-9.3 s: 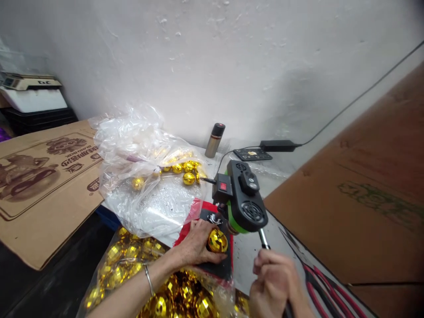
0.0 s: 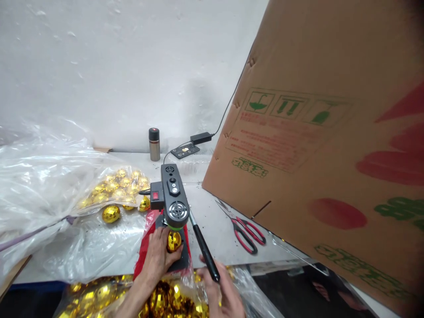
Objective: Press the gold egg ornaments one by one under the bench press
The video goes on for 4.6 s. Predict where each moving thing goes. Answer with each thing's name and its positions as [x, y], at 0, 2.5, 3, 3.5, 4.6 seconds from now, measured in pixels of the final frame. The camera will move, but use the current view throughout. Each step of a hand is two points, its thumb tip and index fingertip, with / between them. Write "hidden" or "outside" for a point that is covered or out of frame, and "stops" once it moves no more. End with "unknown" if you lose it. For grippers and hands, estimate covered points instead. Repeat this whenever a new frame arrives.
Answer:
gold faceted egg ornament: [111, 214] [111, 214] [111, 214] [118, 212] [173, 240]
press lever with black grip: [204, 249] hidden hidden [212, 244] [212, 252]
left hand: [176, 245]/[173, 232] [180, 248]/[177, 235] [165, 265]/[164, 248] [124, 209]/[121, 209] [177, 248]/[174, 233]

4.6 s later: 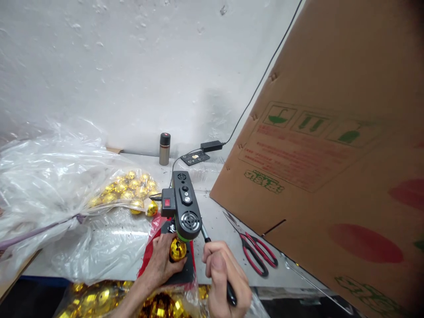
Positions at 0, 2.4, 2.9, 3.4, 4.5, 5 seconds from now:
press lever with black grip: [219, 268] hidden hidden [212, 271] stops

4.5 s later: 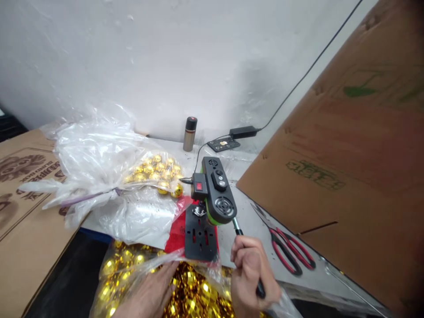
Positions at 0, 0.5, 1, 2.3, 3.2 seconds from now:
gold faceted egg ornament: [163, 188] [163, 189] [163, 193] [205, 231] [204, 231]
left hand: [170, 284]/[182, 264] [163, 191]/[161, 187] [168, 196]/[166, 188] [205, 238]/[203, 225] [205, 239]/[204, 226]

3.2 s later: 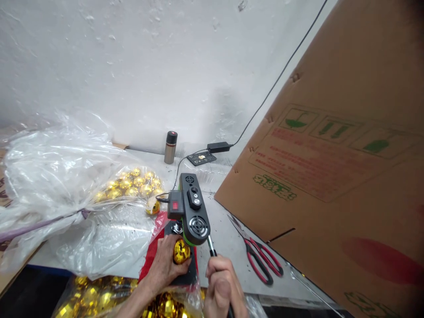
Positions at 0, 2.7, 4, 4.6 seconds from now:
gold faceted egg ornament: [154, 207] [154, 206] [180, 251] [178, 249]
press lever with black grip: [221, 278] hidden [230, 278] [229, 276]
left hand: [183, 258]/[182, 243] [158, 209]/[161, 204] [178, 255]/[174, 237] [177, 254]/[172, 235]

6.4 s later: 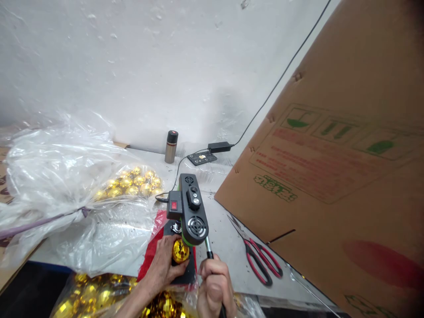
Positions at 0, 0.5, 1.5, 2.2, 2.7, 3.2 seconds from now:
gold faceted egg ornament: [180, 251] [181, 250] [177, 276] hidden hidden hidden
gold faceted egg ornament: hidden hidden hidden hidden [155, 239] [170, 251]
press lever with black grip: [214, 277] [214, 278] [223, 272] [222, 276] [222, 278] [223, 279]
left hand: [182, 259]/[180, 244] [182, 260]/[181, 243] [181, 285]/[183, 262] unknown
right hand: [215, 282]/[200, 289] [213, 282]/[199, 290] [226, 257]/[209, 279] unknown

